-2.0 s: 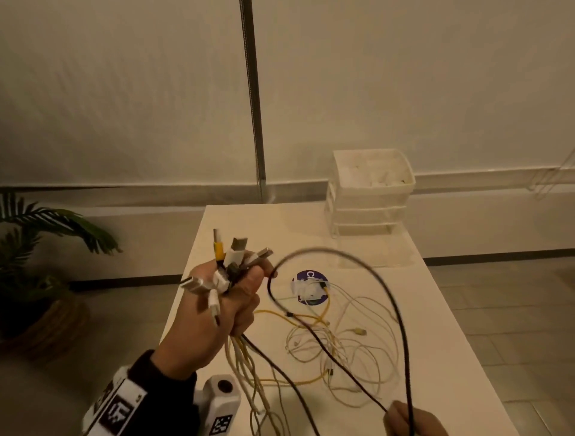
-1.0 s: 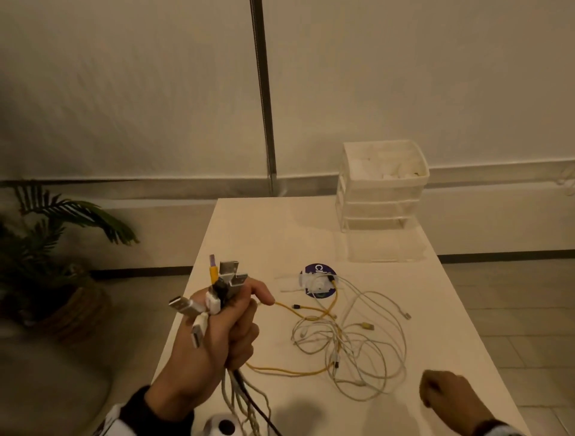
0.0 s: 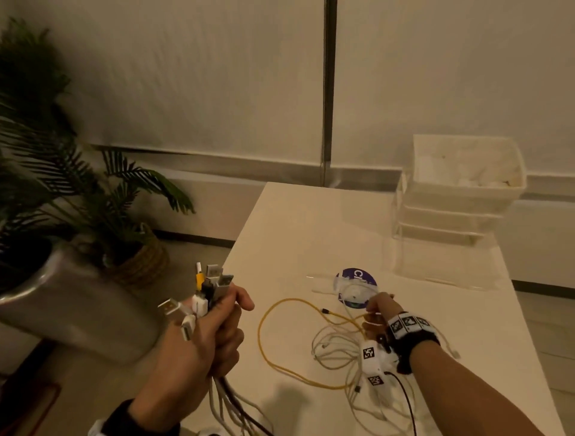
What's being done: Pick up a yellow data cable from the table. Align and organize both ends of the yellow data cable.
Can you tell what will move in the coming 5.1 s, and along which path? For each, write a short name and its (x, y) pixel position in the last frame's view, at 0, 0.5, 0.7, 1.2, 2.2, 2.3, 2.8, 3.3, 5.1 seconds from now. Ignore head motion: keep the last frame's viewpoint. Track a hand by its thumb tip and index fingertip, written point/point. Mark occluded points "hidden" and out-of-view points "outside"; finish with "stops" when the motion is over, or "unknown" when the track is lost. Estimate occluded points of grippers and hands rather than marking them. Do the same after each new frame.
bundle of data cables: (211, 324) (243, 285) (237, 300) (182, 296) (214, 285) (173, 260) (318, 329) (234, 236) hidden
black data cable: (243, 412) (261, 379) (251, 404) (225, 390) (260, 418) (253, 387) outside (289, 373) hidden
yellow data cable: (265, 355) (265, 361) (248, 308) (215, 354) (278, 304) (261, 282) outside (312, 273) hidden
left hand: (235, 294)/(248, 312) (261, 239)/(303, 250) (262, 249)/(319, 265) (185, 233)/(210, 285) (231, 244)/(250, 261) (201, 220)/(211, 235) (328, 313)/(337, 341) (246, 195)/(258, 210) unknown
right hand: (368, 310)/(367, 313) (293, 293)/(282, 313) (268, 310)/(244, 317) (267, 374)/(261, 395) (357, 335)/(344, 355) (360, 330)/(348, 353) (368, 315)/(361, 350) (383, 309)/(364, 324) unknown

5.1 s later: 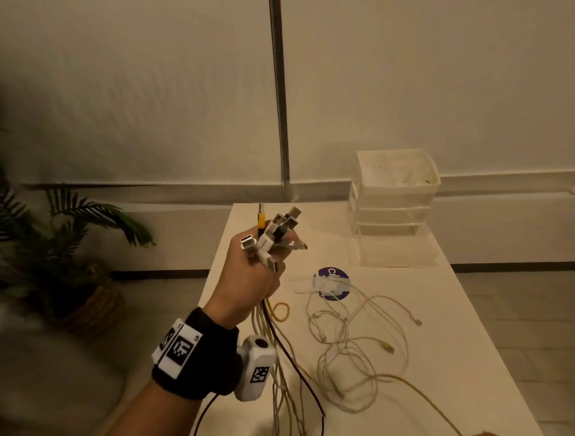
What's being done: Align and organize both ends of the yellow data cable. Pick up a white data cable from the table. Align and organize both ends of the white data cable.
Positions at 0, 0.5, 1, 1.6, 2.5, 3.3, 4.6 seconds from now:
bundle of data cables: hidden hidden hidden (237, 308) (311, 267) (246, 244) (266, 244)
black data cable: hidden hidden hidden (285, 379) (331, 339) (306, 329) (300, 324)
yellow data cable: hidden hidden hidden (287, 371) (333, 346) (288, 300) (306, 324)
white data cable: (331, 328) (331, 328) (331, 328) (314, 315) (368, 222) (319, 270) (354, 228)

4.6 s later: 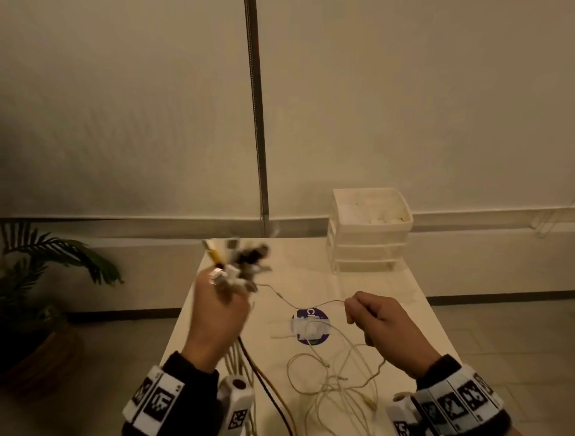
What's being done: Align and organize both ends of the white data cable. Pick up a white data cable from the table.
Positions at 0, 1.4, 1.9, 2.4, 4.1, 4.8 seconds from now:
bundle of data cables: (232, 297) (292, 302) (226, 271) (275, 311) (236, 359) (249, 382)
black data cable: (267, 391) (285, 397) (273, 388) (291, 424) outside outside
yellow data cable: (274, 391) (291, 407) (279, 403) (297, 419) outside outside
white data cable: (310, 306) (325, 335) (307, 281) (337, 284) outside outside
left hand: (242, 273)/(257, 277) (295, 287)/(310, 297) (239, 247)/(248, 255) (284, 265)/(276, 216) (270, 301)/(275, 327) (278, 336)/(298, 342)
right hand: (347, 301)/(356, 328) (323, 287)/(317, 305) (364, 316)/(356, 340) (352, 298)/(350, 319) outside outside

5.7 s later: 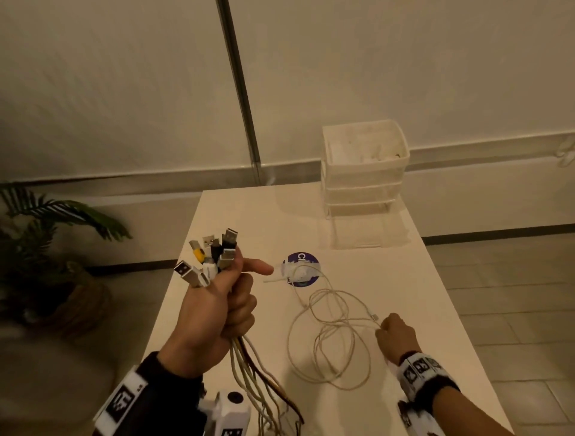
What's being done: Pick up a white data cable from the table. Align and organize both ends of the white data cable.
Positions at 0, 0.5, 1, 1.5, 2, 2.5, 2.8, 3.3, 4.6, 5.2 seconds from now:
bundle of data cables: (225, 301) (217, 287) (220, 271) (241, 263) (140, 231) (206, 262) (248, 273) (169, 254) (213, 269) (241, 267)
black data cable: (265, 378) (249, 369) (249, 344) (262, 336) (225, 316) (230, 350) (246, 365) (224, 337) (239, 356) (247, 374)
yellow data cable: (271, 379) (239, 351) (242, 340) (255, 332) (180, 268) (217, 320) (208, 314) (196, 305) hidden hidden
white data cable: (256, 382) (235, 365) (224, 349) (214, 334) (205, 321) (207, 338) (209, 348) (210, 365) hidden hidden
white data cable: (337, 337) (350, 306) (286, 297) (278, 295) (243, 270) (258, 313) (279, 327) (244, 246) (290, 226) (288, 266)
left hand: (237, 252)/(268, 268) (231, 236)/(265, 250) (232, 214)/(269, 214) (268, 228)/(289, 228) (129, 180)/(144, 218) (238, 223)/(228, 246) (278, 260)/(270, 276) (184, 221)/(187, 226) (224, 235)/(235, 245) (248, 248)/(266, 263)
right hand: (380, 331)/(384, 327) (359, 250)/(355, 249) (275, 253)/(254, 250) (260, 243)/(258, 249) (299, 296)/(301, 314) (284, 274)/(283, 299) (293, 262)/(284, 282) (300, 274)/(298, 304) (316, 262)/(310, 287) (300, 260)/(287, 283)

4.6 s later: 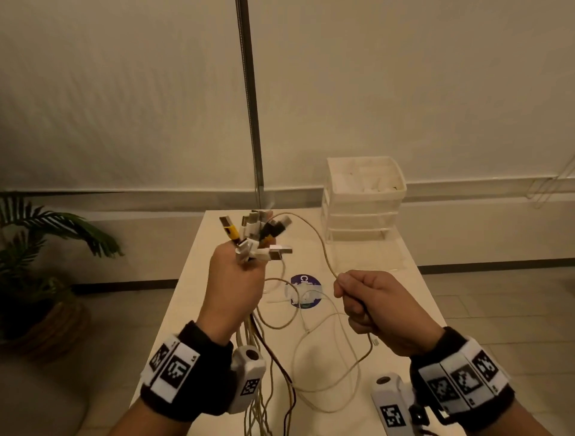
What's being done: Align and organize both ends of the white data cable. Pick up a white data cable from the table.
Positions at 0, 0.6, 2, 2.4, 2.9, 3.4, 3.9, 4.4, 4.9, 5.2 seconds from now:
bundle of data cables: (252, 279) (275, 279) (221, 293) (220, 301) (218, 312) (217, 323) (206, 316) (255, 311) (255, 297) (257, 276)
black data cable: (277, 362) (284, 380) (244, 377) (241, 386) (238, 396) (234, 408) (248, 398) (317, 383) (307, 366) (300, 353)
yellow data cable: hidden hidden (221, 339) (222, 354) (223, 373) (224, 394) (243, 386) (320, 379) (314, 362) (294, 342)
white data cable: hidden hidden (232, 385) (231, 393) (229, 403) (227, 414) (241, 403) (305, 387) (296, 369) (287, 350)
white data cable: (319, 243) (317, 279) (318, 318) (297, 343) (267, 379) (231, 420) (244, 405) (310, 391) (301, 371) (290, 353)
white data cable: (325, 387) (325, 387) (325, 387) (325, 387) (325, 387) (325, 387) (325, 387) (329, 378) (330, 372) (348, 348)
left hand: (260, 249)/(275, 257) (279, 262)/(302, 275) (239, 265)/(264, 259) unknown
right hand: (343, 277)/(339, 299) (331, 273)/(320, 294) (362, 361)/(354, 373) unknown

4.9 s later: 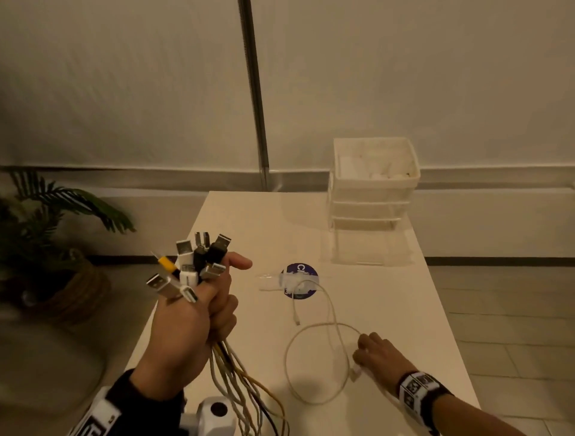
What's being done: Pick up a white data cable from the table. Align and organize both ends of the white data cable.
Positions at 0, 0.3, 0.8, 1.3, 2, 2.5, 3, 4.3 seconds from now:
bundle of data cables: (201, 306) (207, 281) (196, 278) (193, 271) (220, 291) (148, 239) (237, 298) (182, 251)
black data cable: (250, 388) (243, 373) (211, 351) (208, 360) (192, 407) (202, 346) (213, 409) (217, 357)
yellow data cable: (259, 385) (239, 360) (208, 356) hidden hidden (173, 305) hidden (198, 319)
white data cable: (235, 391) (229, 368) hidden hidden hidden (184, 383) hidden (201, 392)
white data cable: (241, 394) (232, 373) hidden hidden hidden (185, 393) hidden (201, 403)
white data cable: (314, 369) (322, 356) (242, 336) (236, 335) (285, 367) (252, 258) (295, 387) (261, 263)
left hand: (224, 268)/(246, 266) (231, 236)/(260, 235) (214, 227)/(251, 221) (213, 222)/(231, 247) (242, 278)/(247, 305) (168, 198)/(180, 207) (253, 276)/(255, 303) (199, 216)/(208, 227)
right hand: (380, 393)/(366, 374) (368, 283)/(365, 288) (224, 244)/(224, 253) (216, 261)/(192, 247) (273, 274)/(270, 306) (297, 294)/(288, 322) (288, 292)/(266, 315) (288, 312)/(275, 327)

